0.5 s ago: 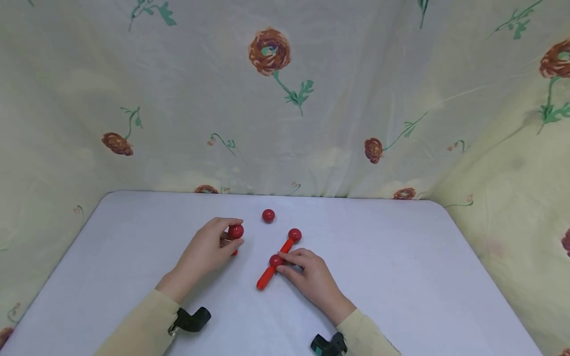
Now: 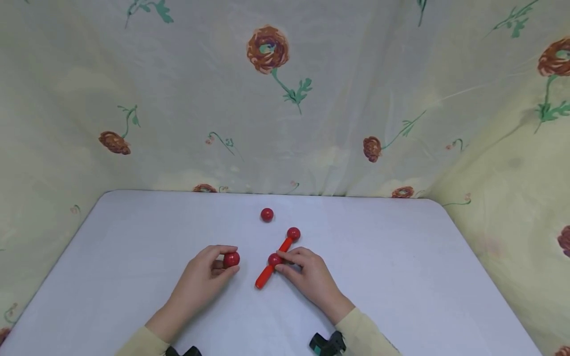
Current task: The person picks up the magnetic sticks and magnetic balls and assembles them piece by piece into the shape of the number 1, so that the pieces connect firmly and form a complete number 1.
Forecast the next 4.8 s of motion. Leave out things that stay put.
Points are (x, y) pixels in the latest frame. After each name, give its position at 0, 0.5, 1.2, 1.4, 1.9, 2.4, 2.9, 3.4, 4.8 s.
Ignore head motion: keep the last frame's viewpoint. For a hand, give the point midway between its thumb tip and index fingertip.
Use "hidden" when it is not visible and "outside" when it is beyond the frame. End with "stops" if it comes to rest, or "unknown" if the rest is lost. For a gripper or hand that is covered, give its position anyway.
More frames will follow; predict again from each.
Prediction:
red magnetic ball: (232, 259) (232, 270) (234, 275) (234, 277) (236, 280) (238, 286) (241, 290) (242, 290) (250, 291)
left hand: (246, 255) (247, 265) (249, 270) (250, 271) (251, 275) (253, 281) (255, 285) (257, 285) (265, 287)

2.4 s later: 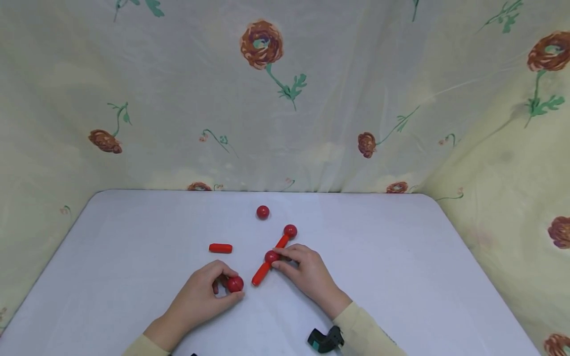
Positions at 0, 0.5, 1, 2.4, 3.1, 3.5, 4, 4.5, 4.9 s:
red magnetic ball: (235, 284) (238, 288) (239, 288) (247, 289) (249, 289) (251, 286) (253, 286) (260, 278) (262, 273)
red magnetic ball: (271, 258) (271, 257) (271, 257) (271, 257) (271, 257) (273, 254) (274, 254) (281, 248) (283, 243)
red magnetic ball: (290, 231) (290, 231) (290, 231) (290, 231) (290, 231) (292, 228) (293, 228) (298, 223) (300, 219)
red magnetic stick: (261, 274) (261, 274) (261, 274) (261, 274) (261, 274) (263, 269) (264, 269) (271, 262) (274, 257)
red magnetic stick: (281, 243) (281, 243) (281, 243) (281, 243) (281, 243) (284, 239) (285, 239) (291, 234) (293, 230)
left hand: (250, 279) (252, 283) (254, 283) (262, 284) (262, 284) (261, 280) stops
right hand: (280, 254) (279, 253) (279, 253) (279, 253) (279, 252) (281, 250) (283, 250) (289, 244) (291, 240)

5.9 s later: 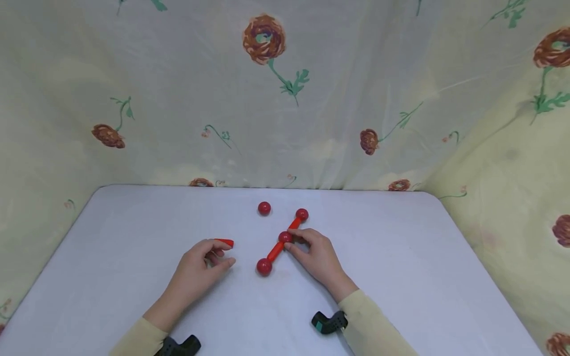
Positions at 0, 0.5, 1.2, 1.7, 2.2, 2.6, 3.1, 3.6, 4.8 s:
red magnetic stick: (224, 243) (222, 244) (220, 246) (220, 248) (218, 250) (221, 256) (229, 265) (233, 272) (250, 282)
left hand: (240, 249) (232, 235) (232, 243) (233, 242) (232, 244) (236, 250) (244, 259) (248, 266) (262, 274)

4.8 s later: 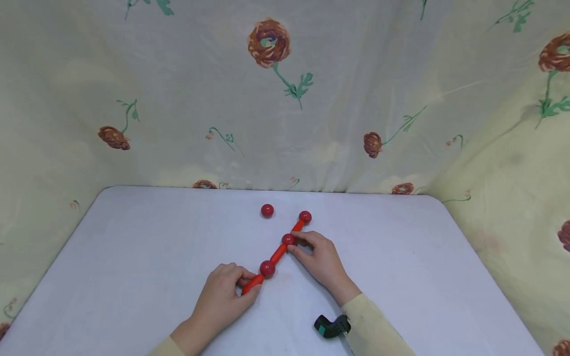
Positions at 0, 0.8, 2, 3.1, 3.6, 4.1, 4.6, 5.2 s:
left hand: (265, 276) (264, 279) (265, 272) (266, 269) (266, 270) (256, 246) (258, 218) (274, 208)
right hand: (295, 237) (295, 238) (298, 235) (276, 256) stops

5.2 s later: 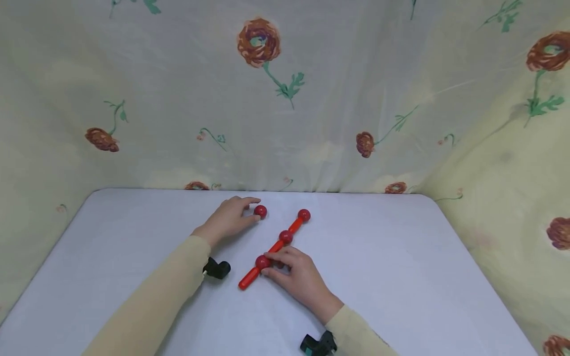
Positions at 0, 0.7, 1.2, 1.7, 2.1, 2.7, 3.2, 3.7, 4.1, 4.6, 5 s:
red magnetic ball: (260, 212) (254, 211) (236, 211) (218, 228) (212, 248) (220, 276) (223, 285) (228, 289) (232, 291) stops
left hand: (268, 209) (265, 210) (250, 209) (233, 225) (228, 243) (235, 270) (236, 279) (241, 286) (246, 288) stops

